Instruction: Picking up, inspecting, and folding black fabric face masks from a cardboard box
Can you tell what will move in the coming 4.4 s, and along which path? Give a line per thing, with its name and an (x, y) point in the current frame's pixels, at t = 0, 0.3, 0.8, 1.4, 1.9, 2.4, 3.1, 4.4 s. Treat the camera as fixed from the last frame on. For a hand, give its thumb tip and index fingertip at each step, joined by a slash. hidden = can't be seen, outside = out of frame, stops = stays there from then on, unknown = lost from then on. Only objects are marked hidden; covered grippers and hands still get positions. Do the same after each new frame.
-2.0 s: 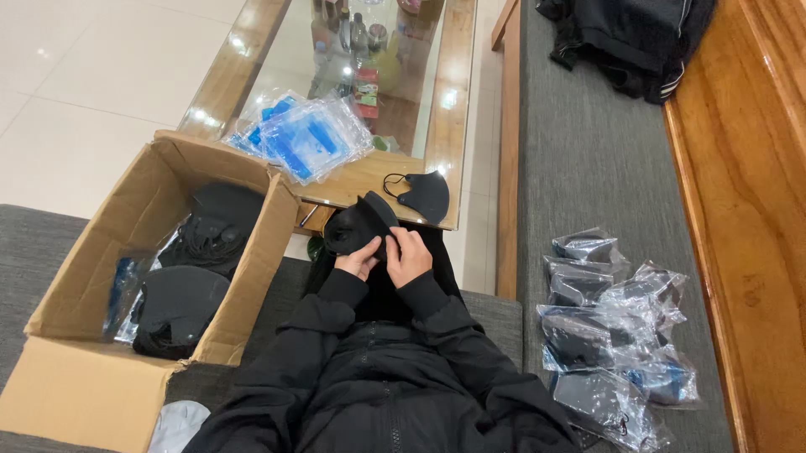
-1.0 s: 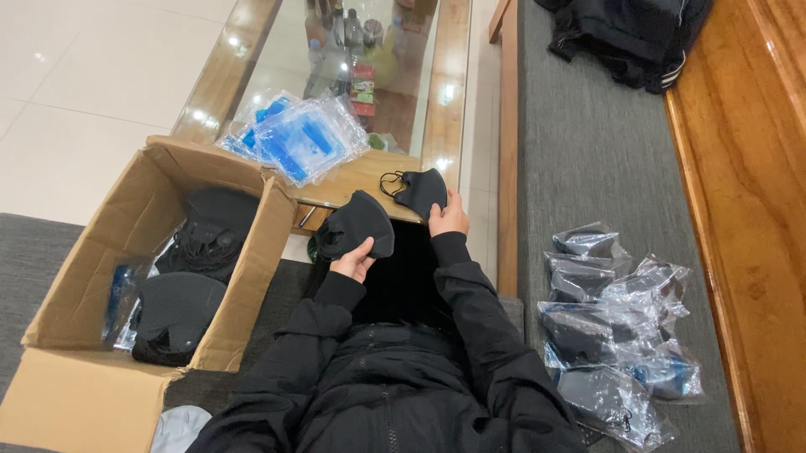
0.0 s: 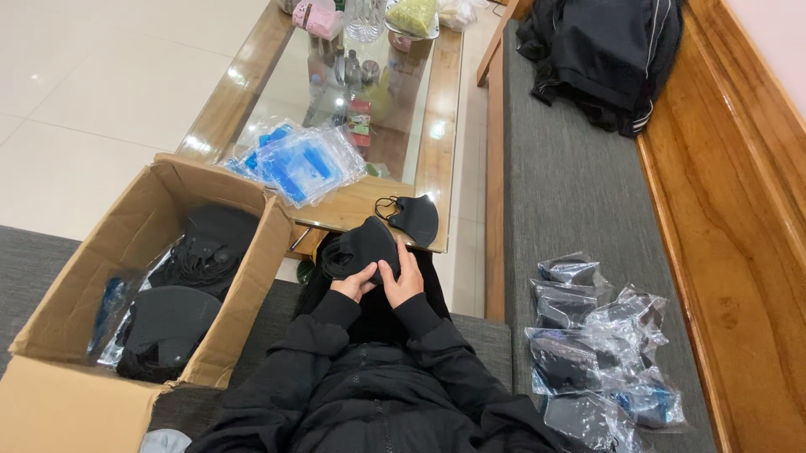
black fabric face mask: hidden hidden (373, 235) (398, 207) (413, 218) stops
left hand: (378, 263)/(369, 256) (379, 260)/(365, 252) (375, 259)/(361, 251) (370, 262)/(357, 255) (370, 261)/(352, 256) (370, 262)/(358, 252) stops
right hand: (381, 262)/(398, 235) (380, 264)/(392, 235) (380, 262)/(381, 255) (412, 224)/(415, 221) (424, 229)/(436, 222) (424, 229)/(431, 221) (384, 252)/(391, 228) (382, 257)/(387, 233)

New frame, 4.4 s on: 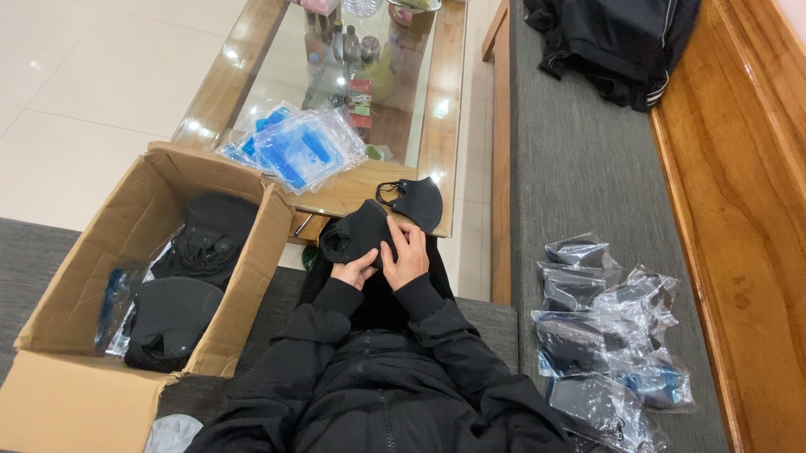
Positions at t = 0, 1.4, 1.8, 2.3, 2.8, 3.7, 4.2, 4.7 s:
black fabric face mask: hidden (368, 223) (406, 186) (409, 191) (415, 197) stops
right hand: (383, 242)/(388, 217) (387, 235)/(388, 229) (421, 200)/(423, 197) (425, 202)/(431, 196) (428, 208)/(440, 196) (381, 250)/(392, 221) (378, 250)/(382, 244) (392, 236)/(393, 231)

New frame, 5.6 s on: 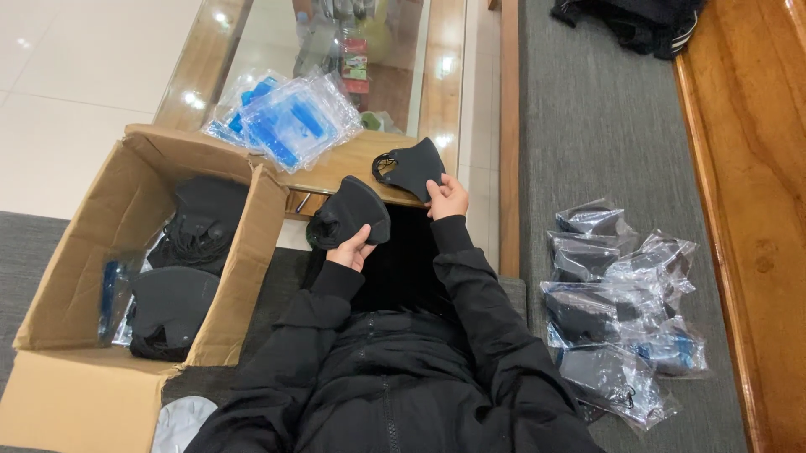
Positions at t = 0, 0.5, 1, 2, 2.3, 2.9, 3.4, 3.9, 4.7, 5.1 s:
stack of black face masks: (350, 214) (349, 214) (352, 217) (368, 232) (368, 230) (370, 229) (371, 230) (374, 228) (358, 230) (359, 233)
black fabric face mask: (416, 169) (415, 172) (413, 174) (423, 194) stops
left hand: (374, 228)/(372, 226) (376, 230)/(368, 220) (372, 230)/(363, 220) (392, 247)/(372, 231) (393, 241)/(368, 228) (397, 239)/(372, 229) (397, 241)/(372, 231) (397, 240)/(373, 231) (392, 237)/(368, 227) (385, 240)/(366, 228)
right hand: (431, 182)/(434, 178) (432, 184)/(443, 177) (398, 198)/(403, 173) (396, 236)/(406, 213) (392, 249)/(407, 217) (398, 242)/(406, 220) (399, 244)/(408, 219) (400, 244)/(408, 221) (395, 246)/(397, 241) (402, 229)/(402, 220)

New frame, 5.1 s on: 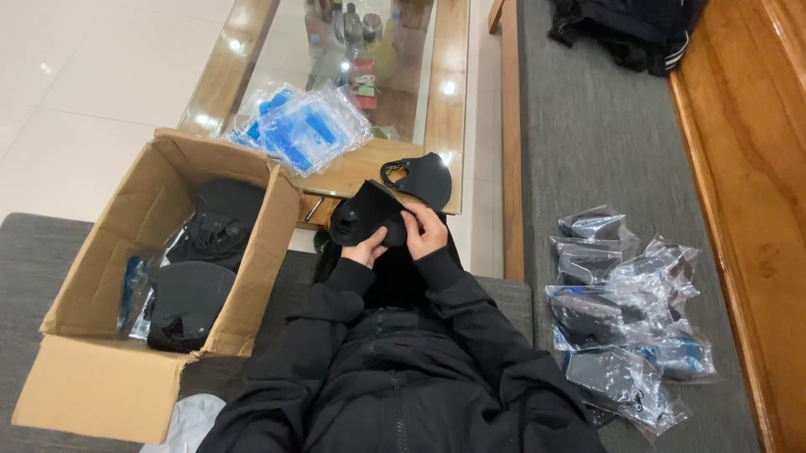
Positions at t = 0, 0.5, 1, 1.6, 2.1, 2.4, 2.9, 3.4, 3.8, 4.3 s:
stack of black face masks: (364, 218) (363, 214) (364, 215) (369, 214) (375, 218) (376, 219) (378, 223) stops
black fabric face mask: (378, 210) (421, 173) stops
left hand: (388, 226)/(370, 218) (384, 224)/(370, 216) (384, 222)/(368, 212) (390, 223)/(369, 214) (397, 231)/(372, 219) (398, 232)/(373, 219) (397, 235)/(378, 224) stops
right hand: (403, 210)/(404, 203) (436, 185)/(445, 179) (434, 188)/(452, 173) (397, 224)/(405, 200) (396, 212)/(404, 185) (393, 207)/(398, 179) (395, 202)/(396, 189) (394, 205)/(393, 193) (394, 205)/(393, 190) (394, 205)/(395, 202)

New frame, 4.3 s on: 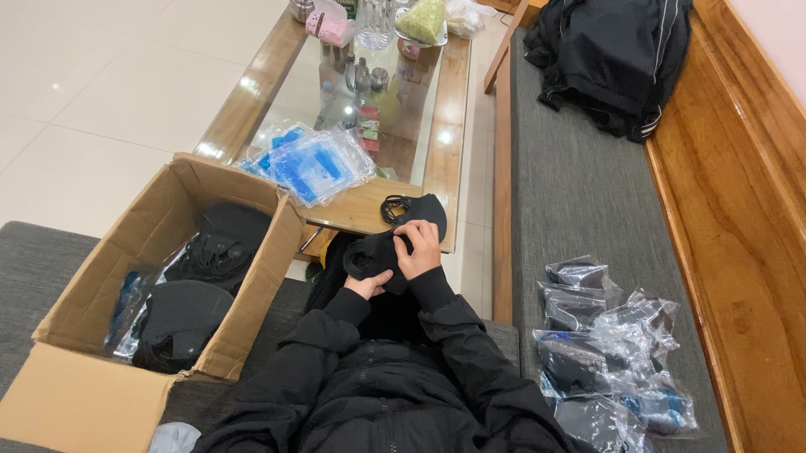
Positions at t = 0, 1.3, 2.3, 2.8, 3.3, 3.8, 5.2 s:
stack of black face masks: (375, 258) (358, 243) (365, 248) (370, 254) (369, 253) (369, 253) (358, 249)
left hand: (395, 271)/(377, 261) (377, 253)/(367, 251) (383, 261)/(366, 252) (387, 267)/(368, 254) (385, 264)/(368, 256) (387, 265)/(367, 257) (375, 263)/(364, 255)
right hand: (395, 236)/(396, 233) (428, 222)/(432, 220) (394, 249)/(402, 235) (390, 262)/(403, 240) (394, 261)/(398, 243) (395, 261)/(402, 246) (425, 223)/(426, 222)

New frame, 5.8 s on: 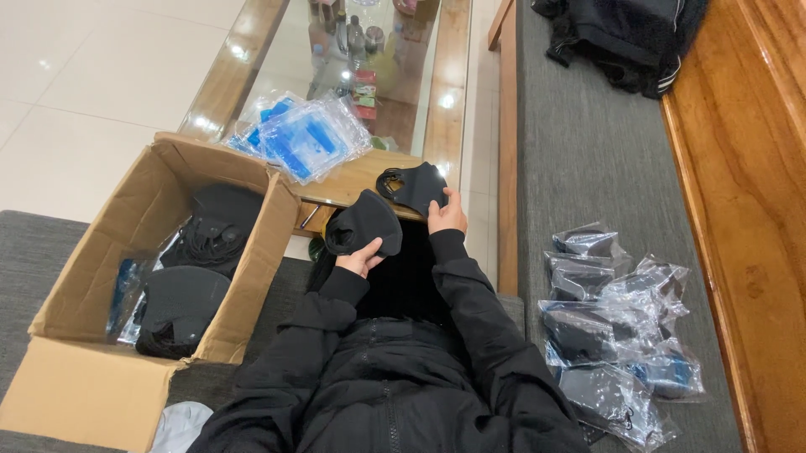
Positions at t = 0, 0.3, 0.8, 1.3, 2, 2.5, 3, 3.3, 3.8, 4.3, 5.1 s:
stack of black face masks: (364, 225) (367, 229) (371, 231) (366, 231) (373, 237) (375, 237) (373, 238) (373, 240) (372, 239) (358, 228) (361, 225)
right hand: (434, 203)/(445, 191) (433, 207)/(440, 198) (397, 236)/(403, 212) (392, 241)/(399, 214) (394, 231)/(401, 206) (395, 231)/(400, 208) (397, 231)/(401, 214) (398, 230)/(398, 214) (394, 231)/(402, 225) (386, 243)/(387, 237) (391, 237)/(394, 215)

